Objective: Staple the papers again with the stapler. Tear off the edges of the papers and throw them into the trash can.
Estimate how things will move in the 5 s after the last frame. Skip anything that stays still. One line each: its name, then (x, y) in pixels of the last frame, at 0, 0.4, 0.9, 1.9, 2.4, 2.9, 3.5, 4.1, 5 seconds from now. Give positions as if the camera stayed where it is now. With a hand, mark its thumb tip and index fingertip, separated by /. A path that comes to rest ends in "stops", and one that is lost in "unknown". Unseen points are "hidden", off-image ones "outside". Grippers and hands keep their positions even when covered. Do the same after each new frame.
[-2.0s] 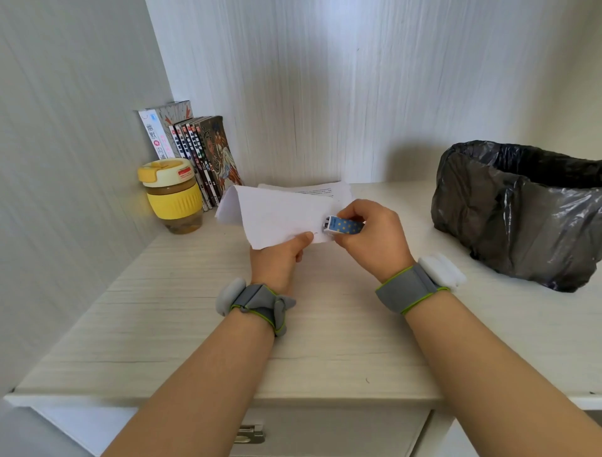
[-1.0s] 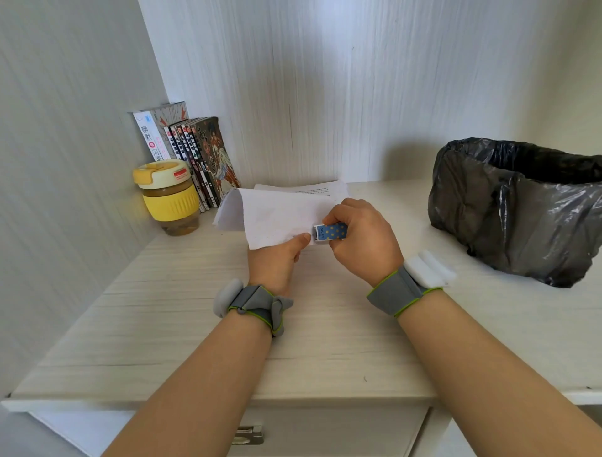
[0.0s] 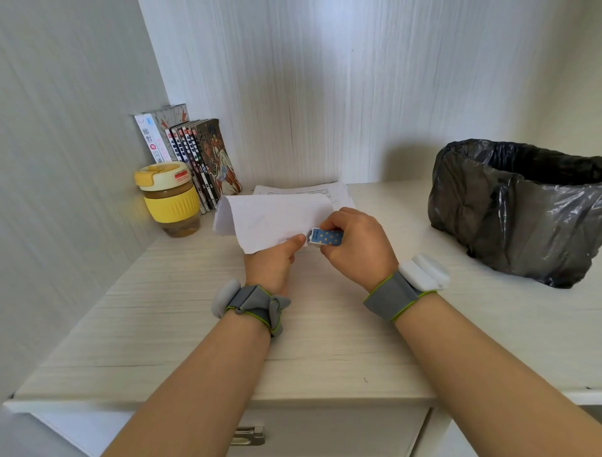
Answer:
folded white papers: (274, 220) (274, 219) (273, 219) (273, 216) (274, 215) (275, 216) (297, 218) stops
small blue and white stapler: (325, 236) (325, 236) (325, 236) (327, 233) (331, 260) (331, 273) stops
left hand: (301, 235)/(297, 238) (300, 234)/(295, 245) (300, 234)/(287, 236) (299, 233)/(292, 236) (288, 228)/(280, 231) (294, 226)/(288, 219) (311, 229)/(305, 220) (302, 226)/(295, 213) (306, 227)/(296, 214)
right hand: (328, 240)/(321, 230) (325, 241)/(321, 230) (320, 244)/(319, 229) (323, 240)/(320, 226) (323, 262)/(323, 252) (308, 226)/(312, 235) (323, 226)/(327, 228) (323, 241)/(309, 223) (317, 232)/(317, 231)

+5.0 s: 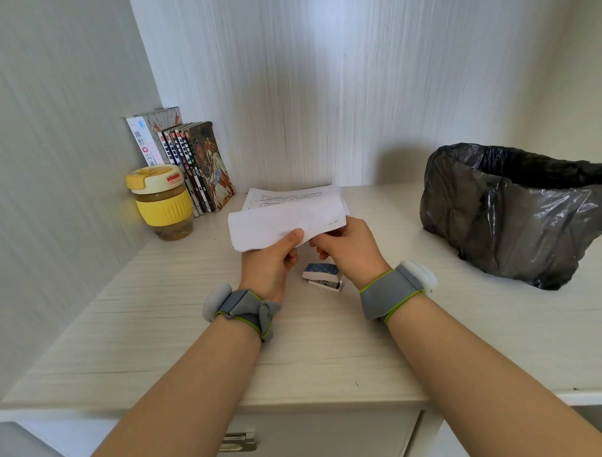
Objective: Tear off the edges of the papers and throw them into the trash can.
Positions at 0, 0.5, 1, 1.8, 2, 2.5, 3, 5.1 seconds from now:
left hand: (298, 230)/(289, 217) (299, 231)/(296, 220) (300, 227)/(297, 219) (300, 231)/(294, 218) (298, 231)/(289, 217) (302, 231)/(298, 220) (298, 230)/(290, 218) (290, 241)/(281, 238)
right hand: (310, 236)/(309, 234) (310, 235)/(307, 234) (308, 230)/(308, 235) (313, 232)/(313, 236) (314, 231)/(317, 239) (311, 233)/(311, 239) (314, 241)/(326, 250) (472, 144)/(461, 147)

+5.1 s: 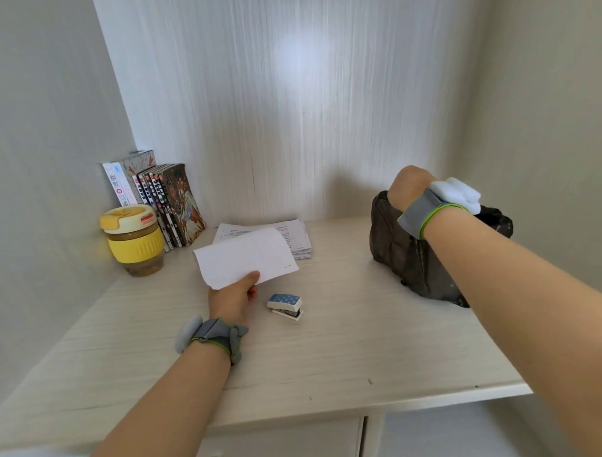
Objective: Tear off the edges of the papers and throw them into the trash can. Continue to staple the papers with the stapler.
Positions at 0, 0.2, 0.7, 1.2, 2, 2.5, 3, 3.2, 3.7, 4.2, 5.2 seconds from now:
folded white papers: (246, 257) (245, 257) (240, 258) (226, 261) (215, 264) (220, 264) (221, 262) (222, 263) (220, 265) stops
small blue and white stapler: (285, 306) (285, 306) (285, 306) (284, 306) (288, 270) (281, 276) (280, 274) stops
left hand: (257, 273)/(248, 272) (254, 273)/(246, 269) (255, 268)/(250, 264) (263, 270)/(258, 268) (255, 268)/(248, 269) (259, 268)/(253, 268) (259, 269)/(255, 263) (259, 270)/(257, 264) (258, 269)/(254, 262) (257, 268)/(257, 263) (256, 266)/(250, 255)
right hand: (401, 192)/(391, 195) (359, 188)/(359, 197) (284, 265)/(286, 271) (275, 297)/(285, 298) (287, 275)/(294, 268) (280, 283)/(285, 274) (279, 279)/(285, 272) (280, 279)/(285, 273) (278, 274)/(284, 270) (275, 269)/(282, 268) (280, 275)/(285, 269)

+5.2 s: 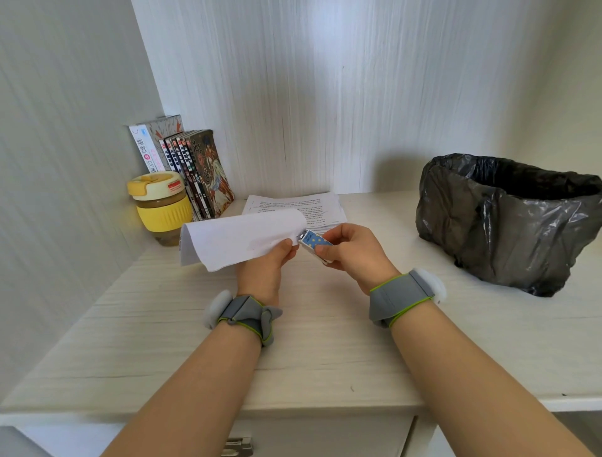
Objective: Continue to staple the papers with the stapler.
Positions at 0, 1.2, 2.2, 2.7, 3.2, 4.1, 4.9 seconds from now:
right hand: (315, 249)/(321, 243) (308, 252)/(317, 247) (314, 241)/(305, 237) (318, 242)/(310, 243) (315, 245)/(320, 238) (312, 246)/(319, 239) (306, 248)/(308, 241)

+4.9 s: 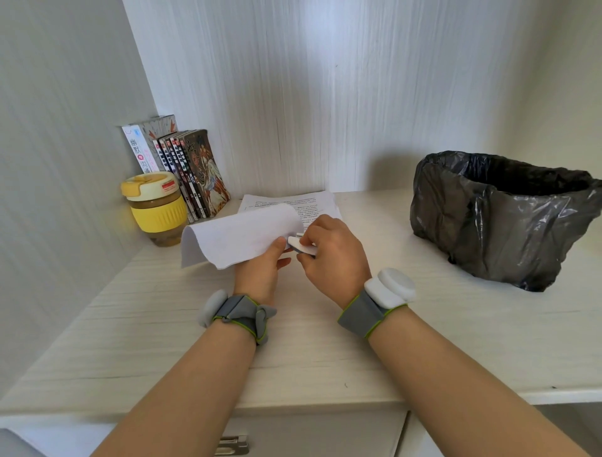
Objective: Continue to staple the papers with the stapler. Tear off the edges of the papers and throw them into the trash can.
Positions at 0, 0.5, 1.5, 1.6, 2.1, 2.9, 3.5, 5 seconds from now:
folded white papers: (244, 235) (241, 232) (251, 232) stops
small blue and white stapler: (303, 246) (316, 270) (319, 276) stops
left hand: (281, 234)/(284, 226) (274, 235)/(271, 223) (284, 241)/(285, 232) (284, 241)/(286, 232) (291, 240)/(288, 232) (294, 235)/(297, 233) (297, 236)/(301, 236) (295, 241)/(297, 239)
right hand: (301, 247)/(302, 240) (315, 263)/(316, 264) (308, 240)/(307, 242) (308, 241)/(306, 242) (310, 239)/(313, 239) (301, 242)/(295, 230) (300, 237)/(296, 237) (302, 244)/(303, 247)

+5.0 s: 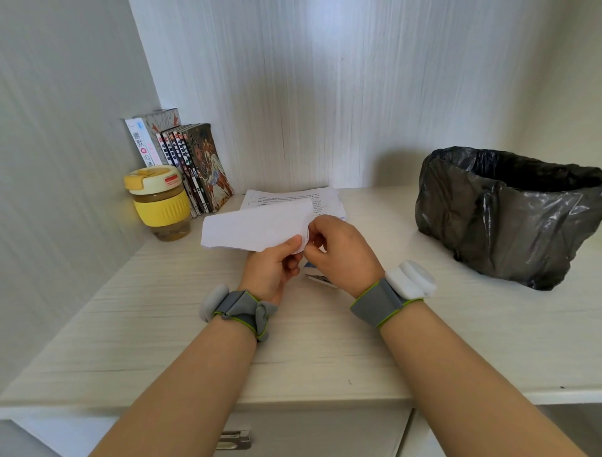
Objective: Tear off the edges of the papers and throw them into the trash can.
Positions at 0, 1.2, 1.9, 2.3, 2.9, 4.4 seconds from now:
left hand: (299, 237)/(301, 234) (300, 235)/(302, 228) (293, 239)/(289, 232) (294, 243)/(289, 236) (293, 245)/(289, 240) (294, 244)/(289, 241)
right hand: (306, 239)/(307, 243) (308, 237)/(307, 241) (327, 227)/(326, 228) (348, 195)/(340, 198) (453, 136)/(443, 142) (346, 205)/(339, 211)

